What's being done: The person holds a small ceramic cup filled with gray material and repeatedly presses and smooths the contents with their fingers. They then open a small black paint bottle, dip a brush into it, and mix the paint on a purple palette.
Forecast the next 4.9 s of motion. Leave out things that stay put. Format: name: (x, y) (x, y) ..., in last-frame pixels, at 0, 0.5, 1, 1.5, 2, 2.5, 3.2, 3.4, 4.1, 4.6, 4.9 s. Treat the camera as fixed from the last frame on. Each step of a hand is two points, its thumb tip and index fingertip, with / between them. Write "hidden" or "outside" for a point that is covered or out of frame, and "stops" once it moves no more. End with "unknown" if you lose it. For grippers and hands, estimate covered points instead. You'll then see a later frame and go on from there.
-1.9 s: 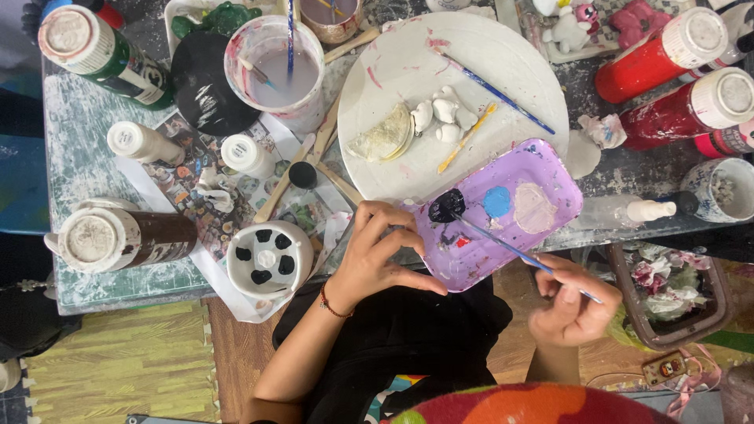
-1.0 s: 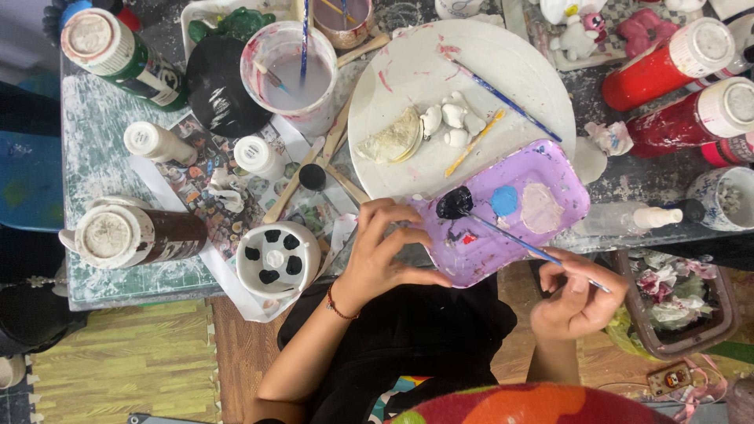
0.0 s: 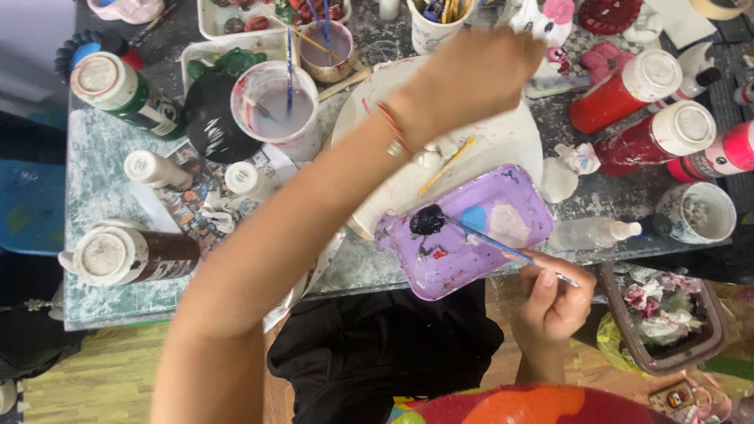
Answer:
blue paintbrush with black paint: (510, 250) (504, 239) (501, 241) (498, 257) (499, 262) (507, 265) (518, 257) (510, 265) (515, 265) (508, 266) (515, 265)
dark blue paintbrush: (554, 85) (322, 63) (299, 73) (273, 84) stops
left hand: (515, 71)/(530, 51) (325, 1)/(318, 15) (288, 55)/(246, 13) (441, 294)/(400, 198) (442, 295)/(378, 240) (454, 297)/(397, 241) (455, 301)/(399, 241) stops
right hand: (545, 271)/(546, 261) (543, 259)/(547, 253) (542, 261)/(544, 254) (536, 276)/(538, 267) (532, 280)/(536, 272) (548, 286)/(551, 276) (560, 277)/(562, 270) (550, 284)/(554, 275) (555, 286)/(560, 278) (545, 285)/(552, 276) (555, 286)/(563, 279)

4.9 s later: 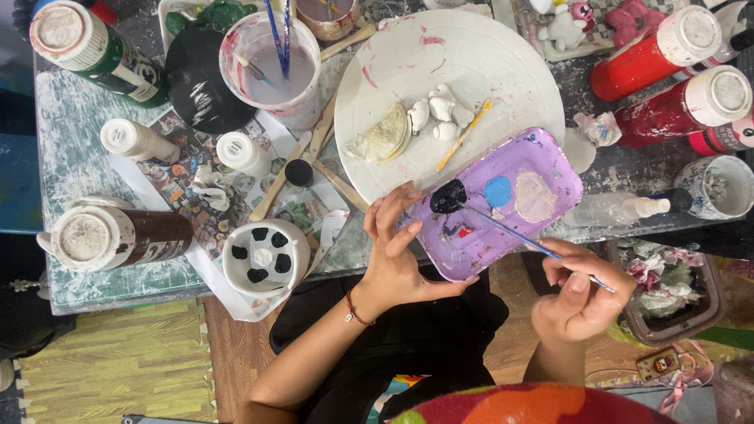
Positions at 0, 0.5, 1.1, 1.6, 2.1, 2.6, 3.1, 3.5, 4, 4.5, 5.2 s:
blue paintbrush with black paint: (534, 245) (536, 240) (538, 245) (537, 243) (536, 245) (535, 236) (555, 220) (540, 230) (540, 227) (538, 226) (534, 245)
right hand: (577, 269)/(584, 261) (578, 264)/(581, 257) (581, 268)/(583, 258) (579, 271)/(582, 261) (579, 267)/(583, 259) (586, 252)/(584, 247) (610, 227)/(601, 231) (595, 238)/(591, 236) (594, 236)/(588, 234) (582, 242)/(585, 234) (571, 258)/(571, 249)

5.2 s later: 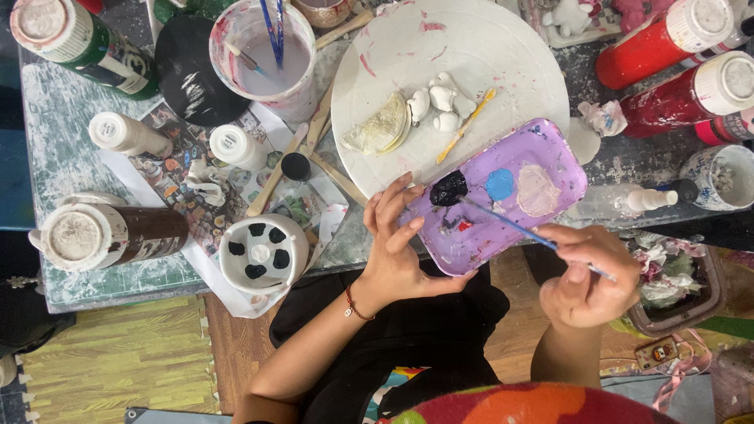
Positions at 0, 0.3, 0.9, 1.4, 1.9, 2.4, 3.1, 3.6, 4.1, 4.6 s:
purple palette tray: (497, 197) (498, 199) (501, 209) (513, 157) stops
blue paintbrush with black paint: (536, 237) (532, 238) (479, 190) (438, 130) (456, 135) (470, 130) (470, 133) (473, 133) (472, 134) (472, 139)
clear spray bottle: (622, 201) (622, 201) (622, 201) (617, 204) (567, 277) (538, 295) (494, 194) (497, 186) (504, 188) (605, 206)
left hand: (469, 272)/(421, 218) (471, 278)/(422, 219) (482, 202)/(488, 184) (455, 166)/(462, 145) (468, 166)/(476, 144) (475, 167)/(480, 145) (473, 171)/(477, 146) (473, 171)/(477, 148) (473, 172)/(478, 147) (473, 174)/(478, 159)
right hand: (575, 250)/(575, 241) (579, 250)/(580, 239) (555, 210)/(591, 167) (592, 197)/(671, 187) (545, 275)/(648, 221) (524, 295)/(559, 209) (495, 209)/(477, 183) (496, 204)/(478, 180) (493, 203)/(480, 175) (617, 200)/(690, 188)

